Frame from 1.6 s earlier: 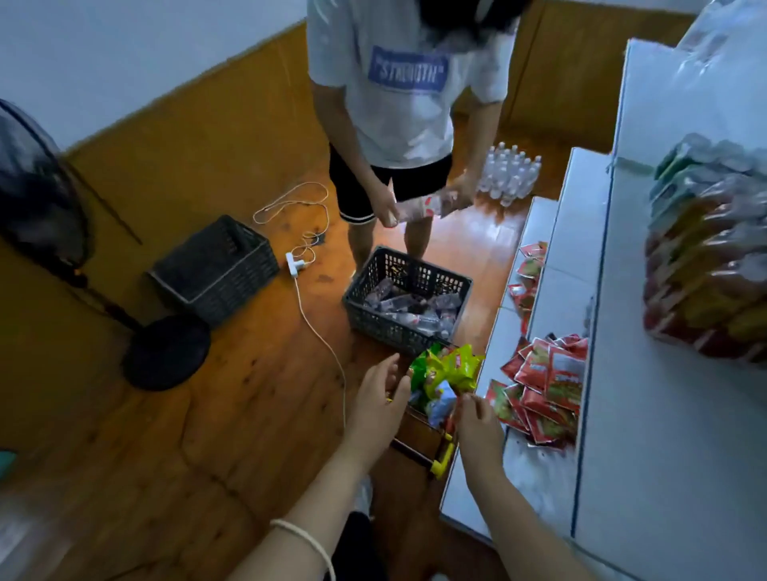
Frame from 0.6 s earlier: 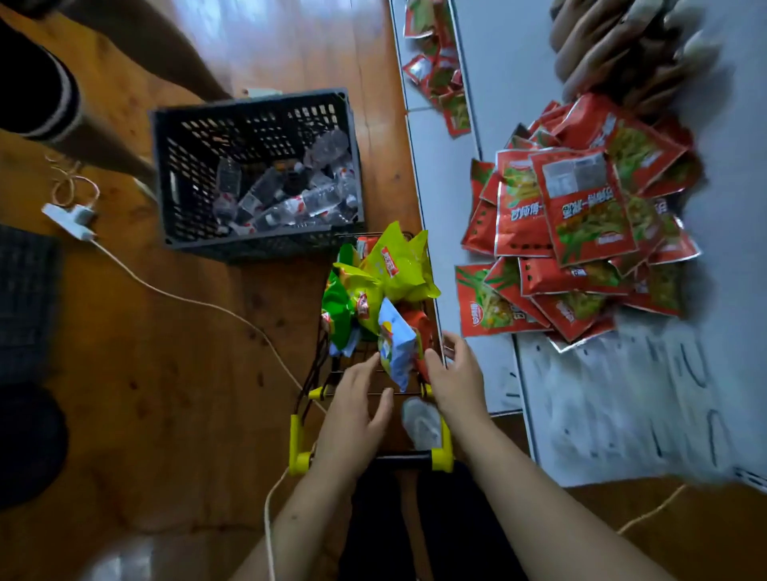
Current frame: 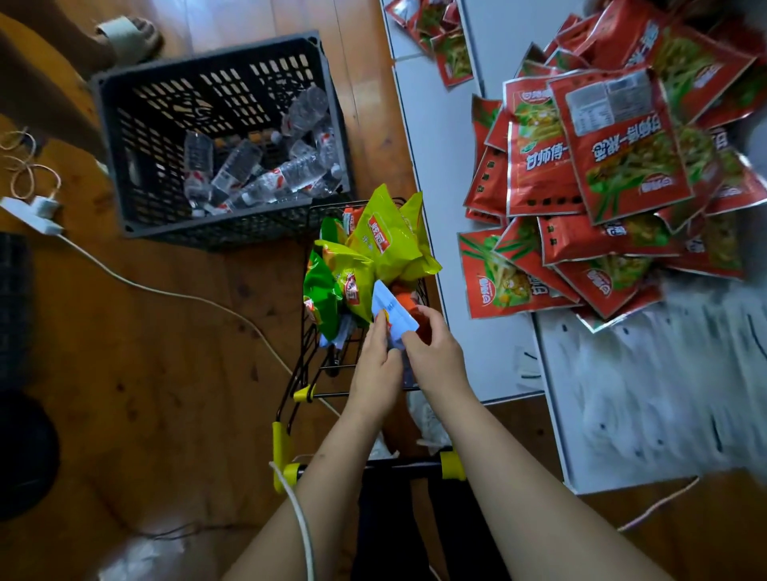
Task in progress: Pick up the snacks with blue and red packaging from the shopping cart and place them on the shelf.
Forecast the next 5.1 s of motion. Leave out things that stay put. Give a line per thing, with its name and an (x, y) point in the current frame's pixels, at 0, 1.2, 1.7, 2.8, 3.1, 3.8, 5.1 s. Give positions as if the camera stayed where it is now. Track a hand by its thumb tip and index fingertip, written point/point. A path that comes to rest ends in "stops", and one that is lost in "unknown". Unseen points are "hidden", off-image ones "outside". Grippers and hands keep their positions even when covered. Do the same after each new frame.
blue and red chip bags: (395, 314) (351, 485) hidden hidden hidden hidden hidden
left hand: (399, 344)/(384, 307) outside/(266, 425) unknown
right hand: (405, 331)/(412, 304) (355, 543)/(385, 468) unknown

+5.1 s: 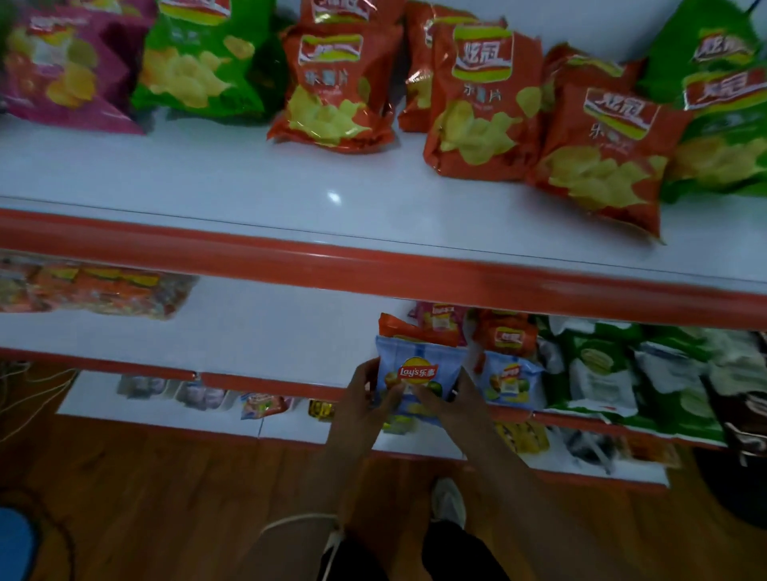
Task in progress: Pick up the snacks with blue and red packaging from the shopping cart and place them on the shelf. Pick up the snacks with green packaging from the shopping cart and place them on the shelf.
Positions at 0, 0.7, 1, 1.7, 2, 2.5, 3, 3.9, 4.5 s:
blue and red chip bags: (418, 371) (443, 356) (446, 359) hidden hidden hidden hidden hidden hidden
left hand: (397, 387)/(388, 365) (429, 360)/(425, 350) (414, 369)/(389, 344) outside unknown
right hand: (415, 389)/(429, 364) (449, 358)/(481, 342) (441, 352)/(473, 343) outside unknown

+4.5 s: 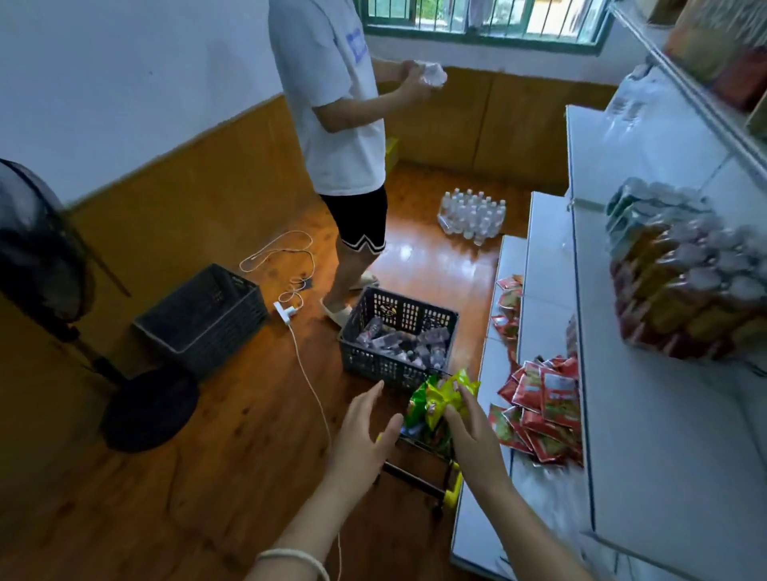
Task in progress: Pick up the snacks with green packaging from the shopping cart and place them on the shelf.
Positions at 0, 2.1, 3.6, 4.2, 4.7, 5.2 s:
green and yellow chip bags: (425, 404) (423, 397) (443, 298) (497, 245) (712, 484) hidden
left hand: (402, 411)/(385, 378) (396, 404)/(393, 405) (442, 318)/(436, 271) (495, 252)/(490, 253) (695, 514)/(721, 490) unknown
right hand: (445, 402)/(456, 378) (421, 390)/(446, 390) (439, 312)/(446, 295) (495, 246)/(511, 237) outside unknown

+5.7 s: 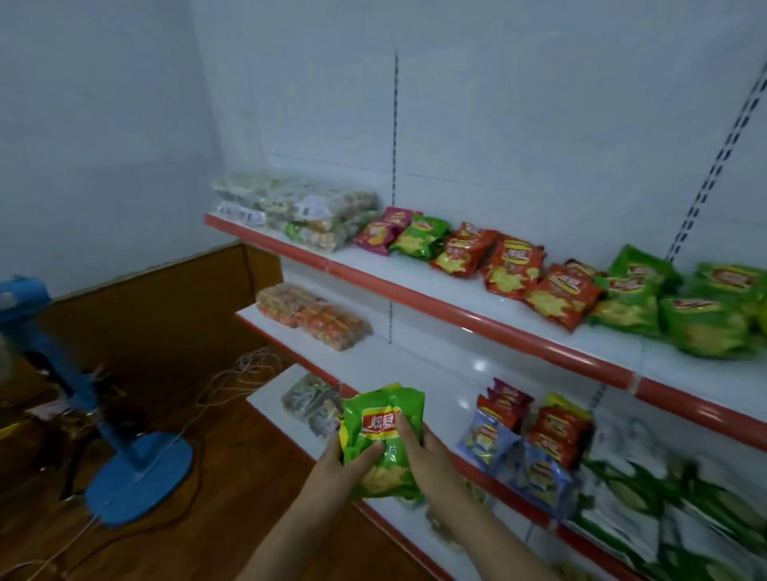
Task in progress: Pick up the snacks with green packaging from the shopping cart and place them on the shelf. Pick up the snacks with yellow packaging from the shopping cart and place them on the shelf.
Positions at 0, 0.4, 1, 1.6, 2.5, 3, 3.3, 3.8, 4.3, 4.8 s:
green and yellow chip bags: (382, 441) (469, 352) (459, 370) (463, 381) (412, 363) hidden hidden hidden hidden hidden
left hand: (391, 447)/(374, 433) (471, 370)/(468, 363) (452, 392)/(446, 382) (467, 397)/(459, 384) (255, 375)/(227, 362) (4, 566)/outside unknown
right hand: (390, 410)/(386, 421) (487, 353)/(484, 361) (454, 387)/(460, 386) (476, 368)/(485, 367) (271, 350)/(279, 342) (25, 516)/(21, 495) outside unknown

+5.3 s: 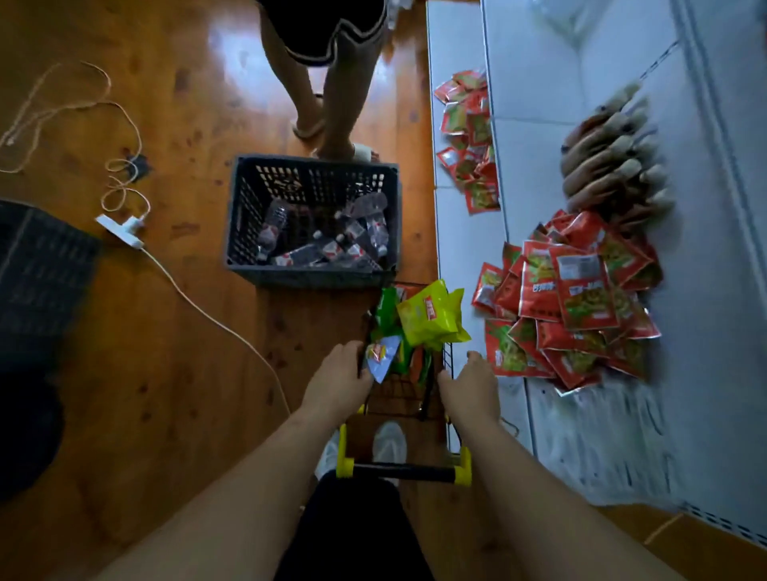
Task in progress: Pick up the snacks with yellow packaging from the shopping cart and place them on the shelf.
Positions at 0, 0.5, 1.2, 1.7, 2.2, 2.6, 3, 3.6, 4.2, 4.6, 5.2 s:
yellow chip bags: (433, 315) (428, 310) (445, 277) (571, 129) hidden hidden hidden hidden hidden hidden hidden
left hand: (366, 366)/(360, 344) (405, 333)/(401, 318) (455, 296)/(421, 217) (675, 185)/(504, 150) unknown
right hand: (443, 368)/(467, 355) (431, 319)/(467, 313) (457, 283)/(471, 254) unknown

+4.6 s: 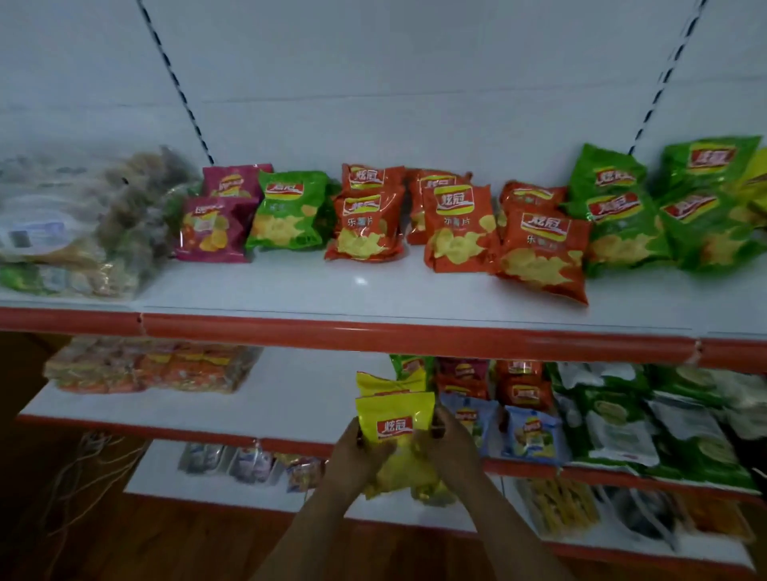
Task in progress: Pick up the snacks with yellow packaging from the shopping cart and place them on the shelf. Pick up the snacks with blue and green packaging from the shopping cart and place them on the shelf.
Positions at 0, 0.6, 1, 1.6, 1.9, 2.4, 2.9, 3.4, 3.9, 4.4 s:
yellow chip bags: (395, 434) (405, 407) (404, 401) hidden hidden hidden hidden hidden hidden hidden
left hand: (399, 441)/(383, 422) (399, 419)/(380, 396) (436, 454)/(424, 419) outside unknown
right hand: (415, 430)/(415, 416) (430, 412)/(435, 410) (485, 458)/(506, 449) outside unknown

